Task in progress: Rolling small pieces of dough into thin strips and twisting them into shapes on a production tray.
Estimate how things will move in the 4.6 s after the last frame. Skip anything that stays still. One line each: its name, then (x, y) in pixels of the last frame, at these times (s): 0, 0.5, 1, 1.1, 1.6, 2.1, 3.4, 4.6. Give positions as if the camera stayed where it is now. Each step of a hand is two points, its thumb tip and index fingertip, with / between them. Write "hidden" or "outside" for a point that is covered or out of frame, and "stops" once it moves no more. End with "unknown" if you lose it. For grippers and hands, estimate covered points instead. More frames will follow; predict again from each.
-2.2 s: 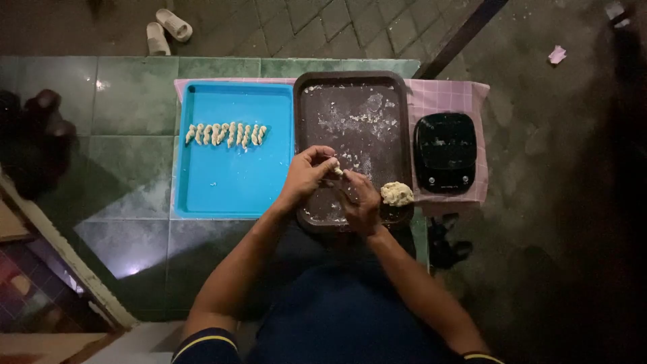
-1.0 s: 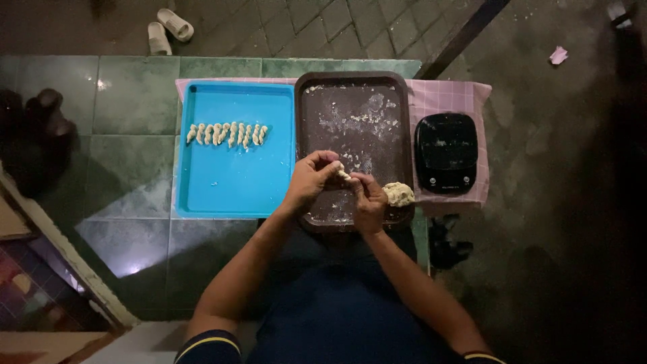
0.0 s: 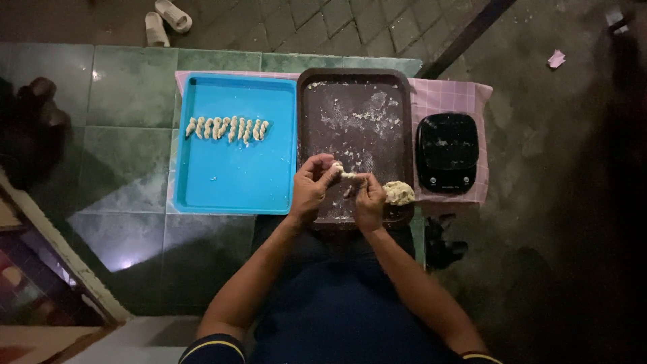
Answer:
twisted dough strip: (343, 172) (335, 179) (332, 195) (334, 190) (307, 166) (270, 141) (253, 125) (253, 125)
left hand: (335, 167)/(329, 157) (326, 167)/(323, 157) (336, 186)/(338, 169) (336, 193)/(335, 178) (306, 174)/(310, 173) (281, 152)/(277, 153) (286, 165)/(280, 163) (317, 216)/(313, 208)
right hand: (362, 176)/(350, 181) (374, 188)/(341, 189) (339, 193)/(334, 186) (336, 188)/(335, 182) (315, 164)/(313, 160) (280, 139)/(278, 138) (426, 159)/(426, 166) (428, 187)/(442, 180)

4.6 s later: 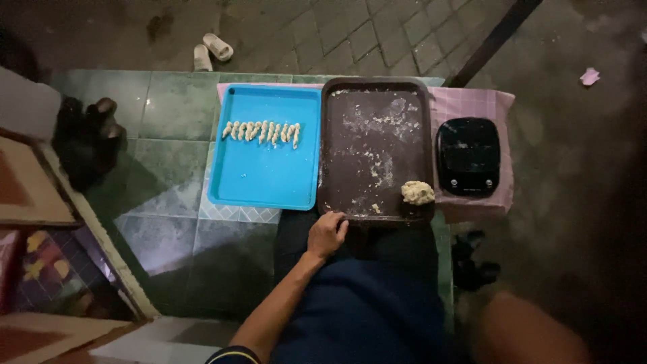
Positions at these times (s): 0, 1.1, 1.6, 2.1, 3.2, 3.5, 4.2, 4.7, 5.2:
large dough lump: (418, 192) (414, 194) (366, 219) (360, 221) (369, 226) (374, 222) (410, 202) stops
small dough piece: hidden hidden hidden hidden hidden hidden (455, 180) (459, 160) (452, 158)
left hand: (346, 222)/(342, 215) (344, 224)/(342, 219) (374, 232)/(370, 209) (366, 227)/(364, 211) (382, 241)/(375, 219) (389, 233)/(379, 212) (410, 212)/(411, 191) (373, 228)/(371, 215) (370, 224)/(369, 216)
right hand: (455, 192)/(469, 185) (418, 197)/(423, 191) (376, 237)/(384, 209) (368, 232)/(372, 223) (381, 240)/(381, 235) (390, 239)/(390, 232) (452, 179)/(465, 171) (477, 150)/(483, 150) (450, 160)/(453, 160)

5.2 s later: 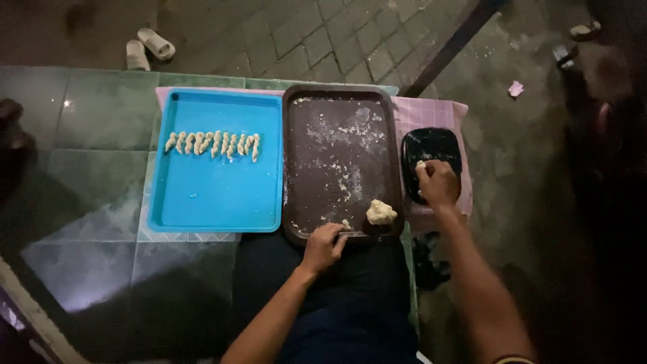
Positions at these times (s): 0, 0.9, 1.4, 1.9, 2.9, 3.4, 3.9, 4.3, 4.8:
large dough lump: (380, 212) (384, 184) (388, 193) stops
small dough piece: (421, 166) (362, 211) (337, 216) (337, 218) (333, 215) (338, 222) (337, 224) (338, 223) (343, 234)
left hand: (346, 237)/(345, 229) (345, 238)/(344, 230) (341, 221)/(337, 216) (335, 215)/(337, 216) (330, 214)/(330, 213) (336, 224)/(342, 220) (335, 217)/(336, 218) (337, 224)/(339, 218) (346, 236)/(345, 230)
right hand: (419, 168)/(422, 168) (366, 204)/(371, 191) (341, 222)/(337, 215) (336, 222)/(337, 217) (332, 226)/(336, 214) (335, 227)/(340, 220) (335, 227)/(336, 219) (335, 228)/(342, 224) (345, 237)/(343, 233)

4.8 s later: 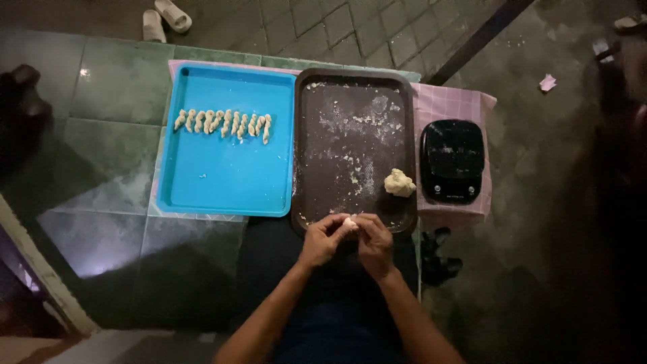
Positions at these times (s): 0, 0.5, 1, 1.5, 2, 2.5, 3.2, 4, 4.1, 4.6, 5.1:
small dough piece: (350, 222) (351, 228) (354, 234) (351, 234) (358, 249) (357, 241) (353, 237) (353, 243) (355, 247) (354, 241) (349, 247)
left hand: (353, 225)/(353, 218) (353, 235)/(350, 221) (353, 236)/(356, 233) (352, 239)/(356, 232) (359, 250)/(364, 260) (356, 243)/(364, 256) (351, 241)/(362, 241) (353, 235)/(358, 252) (352, 236)/(358, 255) (359, 242)/(361, 255) (356, 249)/(348, 264)
right hand: (352, 226)/(350, 221) (350, 236)/(355, 231) (351, 243)/(353, 234) (357, 244)/(357, 232) (360, 256)/(358, 246) (357, 248)/(359, 245) (352, 246)/(358, 234) (348, 248)/(353, 232) (350, 248)/(353, 238) (356, 244)/(354, 236) (349, 257)/(350, 246)

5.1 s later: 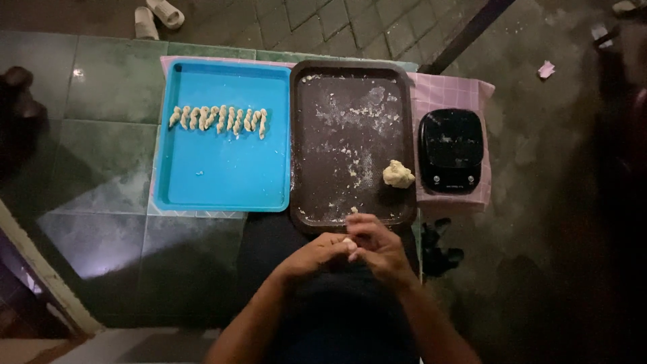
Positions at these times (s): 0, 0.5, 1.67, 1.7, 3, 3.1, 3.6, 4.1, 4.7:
small dough piece: (349, 244) (351, 230) (350, 234) (350, 236) (350, 242) (350, 242) (354, 246) (350, 241) (349, 242)
left hand: (356, 245)/(348, 261) (355, 230)/(359, 228) (351, 235)/(355, 225) (352, 236)/(355, 226) (357, 245)/(359, 239) (354, 243)/(358, 240) (358, 253)/(360, 238) (352, 243)/(353, 237) (356, 250)/(352, 239)
right hand: (348, 253)/(350, 242) (343, 244)/(354, 222) (351, 237)/(348, 234) (352, 238)/(349, 234) (358, 246)/(357, 240) (360, 246)/(358, 242) (355, 252)/(356, 238) (358, 245)/(357, 241) (356, 245)/(351, 236)

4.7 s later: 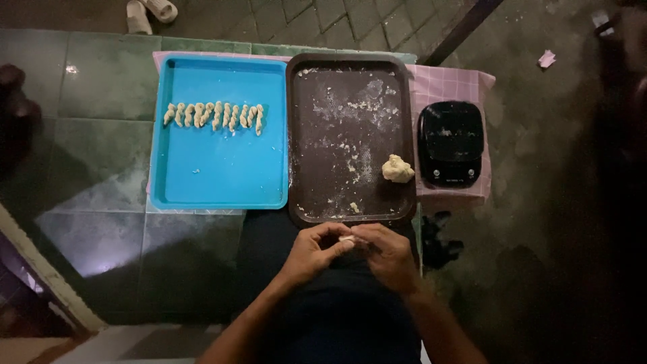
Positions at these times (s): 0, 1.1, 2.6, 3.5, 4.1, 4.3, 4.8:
small dough piece: (347, 239) (352, 241) (350, 236) (350, 243) (348, 235) (341, 207) (339, 192)
left hand: (354, 247)/(350, 236) (352, 243)/(352, 243) (352, 242)/(353, 240) (355, 249)/(354, 245) (347, 243)/(346, 233) (341, 215)/(342, 207) (331, 197)/(334, 190)
right hand: (354, 242)/(349, 234) (355, 244)/(353, 242) (347, 254)/(347, 232) (353, 254)/(351, 244) (352, 239)/(350, 233) (348, 211)/(342, 204) (348, 193)/(346, 190)

